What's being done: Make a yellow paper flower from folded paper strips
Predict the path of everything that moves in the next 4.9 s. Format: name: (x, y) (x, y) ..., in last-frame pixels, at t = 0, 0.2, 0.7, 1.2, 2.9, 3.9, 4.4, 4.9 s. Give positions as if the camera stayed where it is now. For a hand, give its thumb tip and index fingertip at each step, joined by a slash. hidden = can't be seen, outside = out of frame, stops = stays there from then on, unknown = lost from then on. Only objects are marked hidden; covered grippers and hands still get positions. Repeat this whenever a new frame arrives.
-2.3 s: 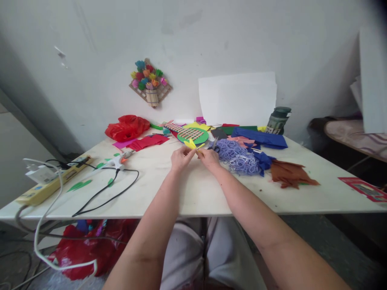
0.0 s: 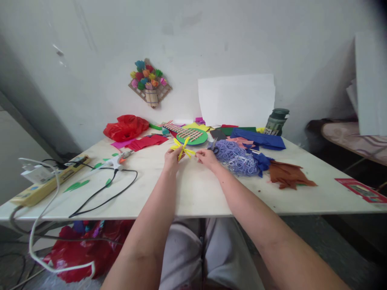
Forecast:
yellow paper flower: (183, 147) (185, 148) (187, 151) (187, 151) (233, 149) (180, 147) (184, 151) (188, 157)
thin wooden stick: hidden hidden hidden hidden hidden (194, 144) (192, 133) (191, 135)
tangle of lavender yarn: (235, 157) (235, 157) (239, 160) (241, 161) (240, 158) stops
left hand: (183, 147)/(181, 148) (184, 147)/(181, 148) (187, 149)/(184, 149) (187, 148)/(184, 149) (230, 148)/(232, 148) (179, 147)/(175, 146) (184, 151)/(178, 146) (178, 145)/(181, 148)
right hand: (197, 155)/(195, 156) (204, 153)/(200, 151) (212, 155)/(213, 149) (214, 150)/(215, 147) unknown

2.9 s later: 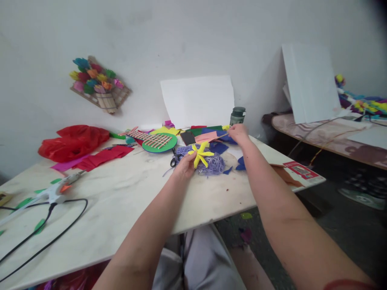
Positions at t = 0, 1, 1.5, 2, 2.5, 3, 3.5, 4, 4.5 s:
yellow paper flower: (200, 153) (144, 159) (148, 163) (154, 169) (154, 173) stops
thin wooden stick: hidden (161, 152) (156, 141) (155, 144) (156, 152) (181, 133) (155, 158) stops
left hand: (197, 152)/(199, 152) (142, 160)/(138, 158) (148, 164)/(142, 158) (139, 158)/(146, 160) (154, 167)/(155, 162) (150, 165)/(150, 162) (153, 166)/(153, 164) (152, 166)/(153, 164) (151, 164)/(153, 165)

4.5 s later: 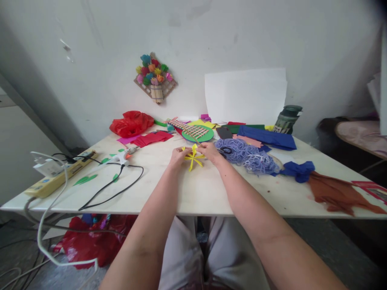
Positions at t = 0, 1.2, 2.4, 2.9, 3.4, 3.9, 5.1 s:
left hand: (192, 149)/(193, 151) (191, 152)/(189, 141) (192, 152)/(193, 147) (192, 153)/(192, 146) (191, 152)/(188, 146) (193, 152)/(189, 150) (194, 154)/(192, 151)

